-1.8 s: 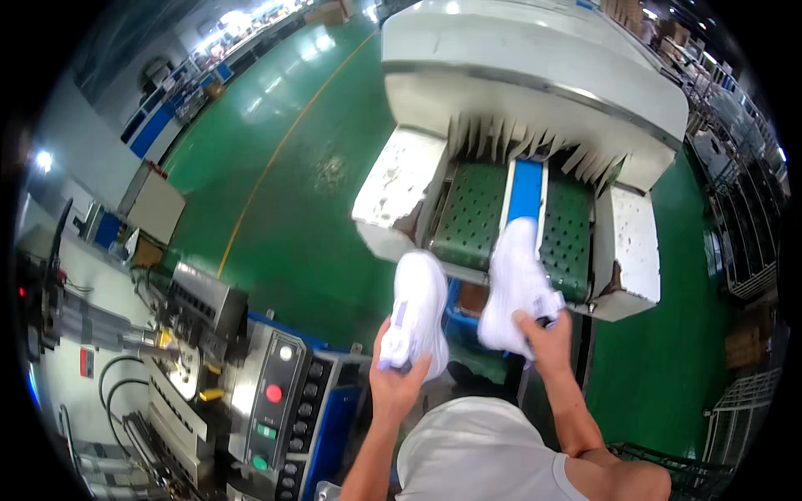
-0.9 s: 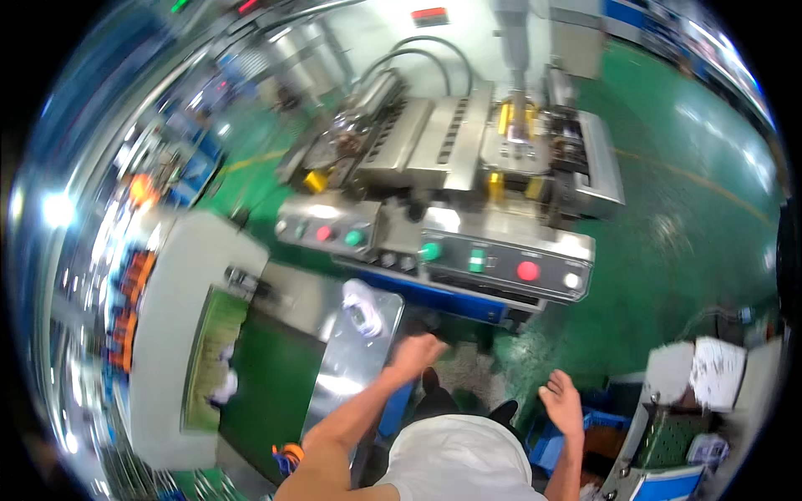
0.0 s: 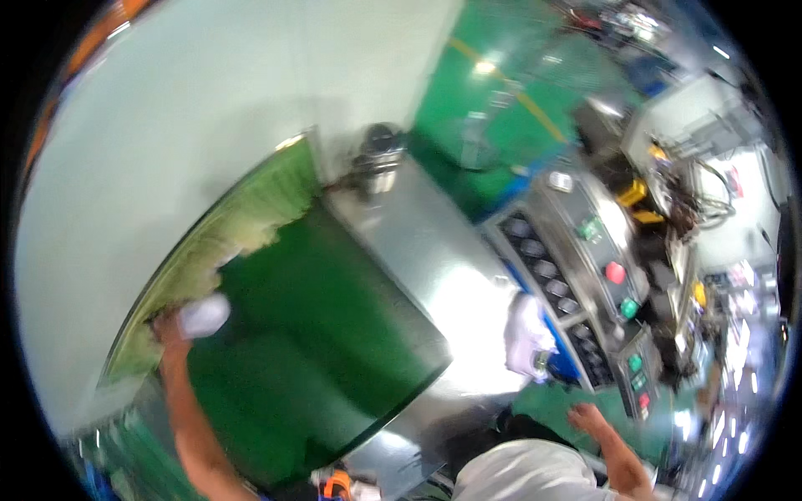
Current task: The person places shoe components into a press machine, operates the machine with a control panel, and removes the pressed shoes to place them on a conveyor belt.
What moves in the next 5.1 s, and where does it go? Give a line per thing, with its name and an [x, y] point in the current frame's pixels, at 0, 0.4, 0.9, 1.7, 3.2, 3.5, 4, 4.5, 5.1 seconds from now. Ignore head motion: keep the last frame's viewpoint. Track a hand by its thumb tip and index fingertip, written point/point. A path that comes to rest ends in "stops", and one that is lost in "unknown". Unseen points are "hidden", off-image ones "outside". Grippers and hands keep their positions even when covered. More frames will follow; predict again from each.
white sneaker: [528, 338] [528, 338] [528, 338] [528, 338] [528, 338] [506, 314] [583, 421] outside outside
white sneaker: hidden hidden [701, 325] [659, 301] [478, 370] [449, 372] [592, 404] [636, 495] outside
white sneaker: [200, 317] [218, 320] [621, 437] [663, 408] [674, 304] stops
left hand: [174, 335]/[164, 316] [208, 351]/[193, 342] [571, 428]/[585, 405] [653, 299]/[660, 283] [476, 384]/[446, 372] [435, 390]/[411, 372] [563, 422]/[563, 399] [617, 496]/[627, 482] outside
right hand: [566, 410]/[568, 409] [534, 408]/[536, 399] [583, 396]/[548, 399] [648, 430]/[639, 418] [578, 358]/[602, 329] [492, 342]/[509, 329] [575, 433]/[571, 425] outside outside

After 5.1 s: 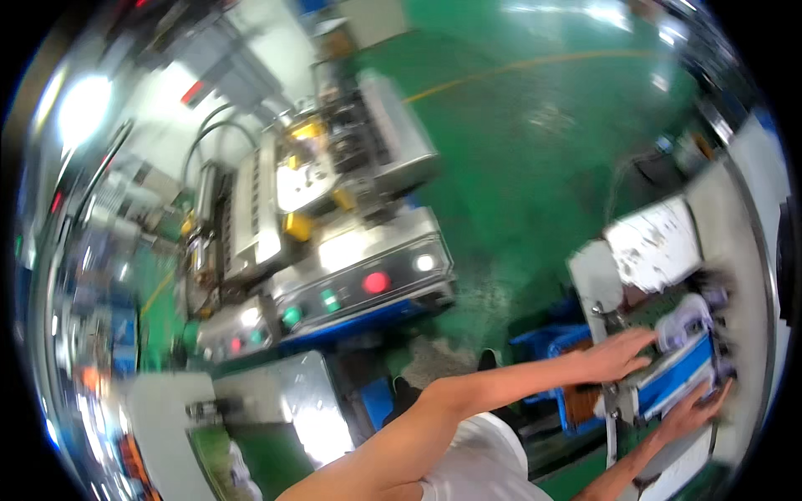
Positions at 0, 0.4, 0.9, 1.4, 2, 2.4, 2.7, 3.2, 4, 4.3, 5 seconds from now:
white sneaker: hidden [210, 251] [210, 251] [210, 251] [210, 251] [214, 241] [213, 250] [223, 386] [310, 419] stops
white sneaker: [233, 464] [233, 464] [233, 460] [264, 454] [227, 388] [235, 279] [252, 275] [216, 260] [221, 244] [210, 228] [210, 228]
white sneaker: [254, 495] [254, 495] [254, 495] [254, 495] [254, 495] [254, 495] [254, 495] [254, 495] [254, 495] [254, 495] [278, 492]
left hand: [643, 363]/[655, 334] [296, 411]/[299, 411] [245, 465]/[232, 462] [283, 459]/[273, 458] [216, 375]/[206, 357] [218, 250]/[205, 242] [207, 245]/[197, 242] [227, 397]/[211, 399] [323, 412]/[312, 425] [308, 453]/[302, 455] [284, 494]/[276, 494]
right hand: [706, 375]/[725, 376] [411, 350]/[410, 330] [407, 358]/[411, 348] [356, 384]/[362, 372] [243, 374]/[250, 378] [246, 299]/[263, 278] [262, 297]/[282, 276] [200, 260]/[207, 253] [210, 276]/[209, 257] [308, 322]/[274, 308] [378, 370]/[367, 344]

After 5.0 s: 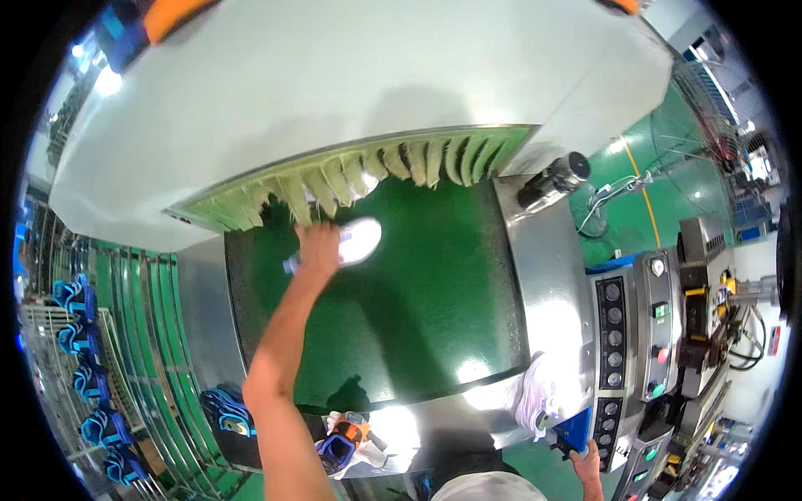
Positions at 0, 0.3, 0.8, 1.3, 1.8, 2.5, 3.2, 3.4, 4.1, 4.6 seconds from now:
white sneaker: [707, 431] [707, 431] [707, 431] [707, 431] [707, 431] [689, 422] [591, 440] [564, 398] [571, 406] [585, 434]
white sneaker: [538, 395] [538, 395] [538, 395] [538, 395] [538, 395] [538, 395] [538, 395] [538, 395] [547, 390] [572, 411]
white sneaker: [341, 244] [425, 370] [616, 488] [659, 487] [661, 491] outside [682, 410] [686, 423] [691, 427] [691, 427]
left hand: [336, 254]/[332, 234] [424, 375]/[404, 357] [641, 476]/[671, 455] [662, 492]/[676, 454] [690, 466]/[691, 452] [691, 426]/[693, 410] [572, 456]/[571, 422] [552, 415]/[546, 393] [548, 421]/[536, 400] [544, 440]/[566, 414]
right hand: [569, 457]/[588, 441] [549, 450]/[558, 434] [636, 472]/[625, 457] outside/[644, 487] outside/[649, 489] outside [676, 408]/[676, 413] [681, 422]/[680, 423] [571, 437]/[597, 409] [569, 449]/[573, 443]

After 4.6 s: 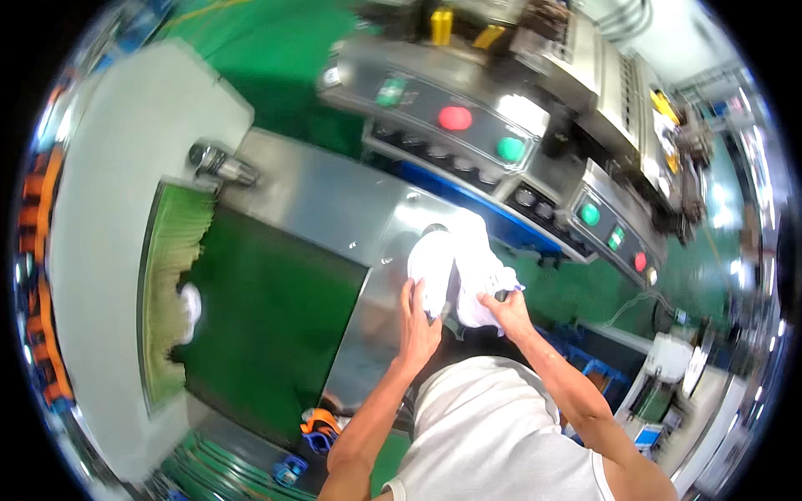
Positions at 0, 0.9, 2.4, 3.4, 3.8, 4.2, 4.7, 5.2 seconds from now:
white sneaker: [479, 271] [633, 461] hidden hidden hidden hidden hidden hidden
white sneaker: [431, 269] [664, 399] hidden hidden hidden hidden hidden hidden
white sneaker: outside outside outside outside outside outside [446, 4] outside
white sneaker: [187, 313] hidden [184, 323] [379, 257] [477, 187] [546, 215] [602, 162] [494, 30]
left hand: [435, 316]/[420, 281] [651, 406]/[673, 394] [188, 333]/[183, 324] [384, 304]/[350, 276] [466, 238]/[433, 208] [533, 156]/[540, 117] [437, 26]/outside [373, 25]/[329, 2]
right hand: [481, 296]/[489, 281] [620, 458]/[616, 468] [551, 314]/[556, 308] [413, 245]/[400, 258] [511, 184]/[467, 201] [576, 221]/[488, 187] [619, 195]/[579, 163] [508, 41]/[498, 41]

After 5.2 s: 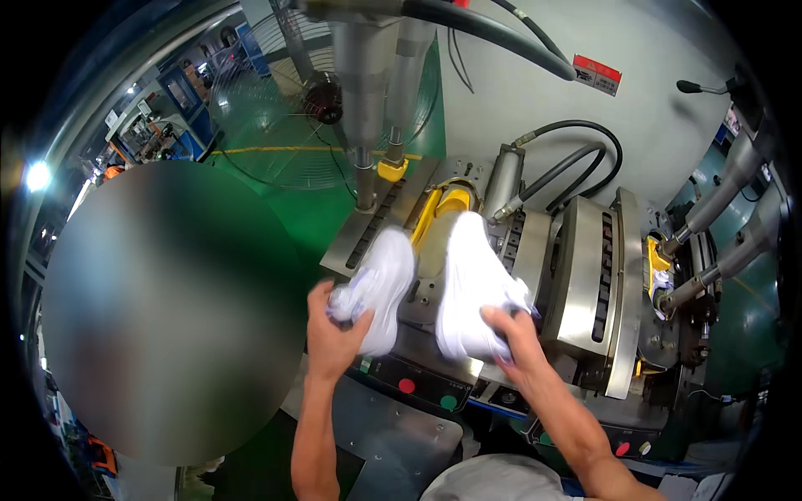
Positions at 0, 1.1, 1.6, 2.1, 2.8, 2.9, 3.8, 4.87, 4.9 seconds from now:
white sneaker: [377, 289] [377, 470] [385, 481] stops
white sneaker: [660, 288] [660, 288] [660, 288] [660, 288] [660, 288] [660, 288] [633, 340] [405, 463] [403, 465]
white sneaker: [479, 291] [429, 255] [429, 255] hidden hidden hidden hidden hidden hidden
white sneaker: hidden [206, 455] [202, 448] [234, 465] outside outside [629, 452] [616, 332] [615, 345]
left hand: [370, 314]/[334, 283] [391, 484]/[372, 476] [222, 451]/[210, 435] [250, 467]/[240, 464] [427, 491]/[431, 463] [469, 482]/[479, 456] [613, 330]/[600, 307] [415, 461]/[387, 455] [417, 459]/[389, 453]
right hand: [485, 313]/[486, 293] [426, 338]/[437, 295] [495, 418]/[488, 385] [484, 477]/[494, 456] outside/[454, 487] outside/[505, 484] [610, 476]/[617, 459] [600, 352]/[615, 334] [600, 370]/[621, 348]

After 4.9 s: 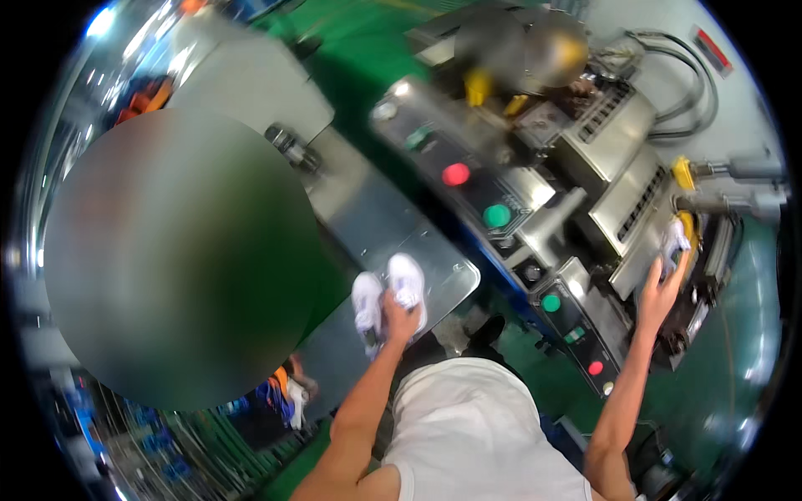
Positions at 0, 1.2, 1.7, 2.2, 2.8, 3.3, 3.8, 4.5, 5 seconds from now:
white sneaker: [368, 309] [480, 339] outside outside hidden hidden hidden hidden hidden
white sneaker: [406, 288] [496, 373] outside outside hidden hidden hidden hidden hidden
white sneaker: hidden hidden hidden hidden hidden [246, 236] [262, 235] [354, 321] [536, 277]
left hand: [418, 305]/[390, 287] [456, 366]/[463, 326] outside/[577, 491] outside [321, 296]/[317, 286] [270, 253]/[264, 240] [266, 223]/[252, 221] [357, 327]/[365, 287] [450, 158]/[461, 135]
right hand: [660, 259]/[684, 248] [477, 385]/[498, 380] outside outside [521, 375]/[531, 361] [514, 401]/[518, 402] [508, 388]/[518, 376] [374, 338]/[387, 306] [543, 332]/[530, 279]

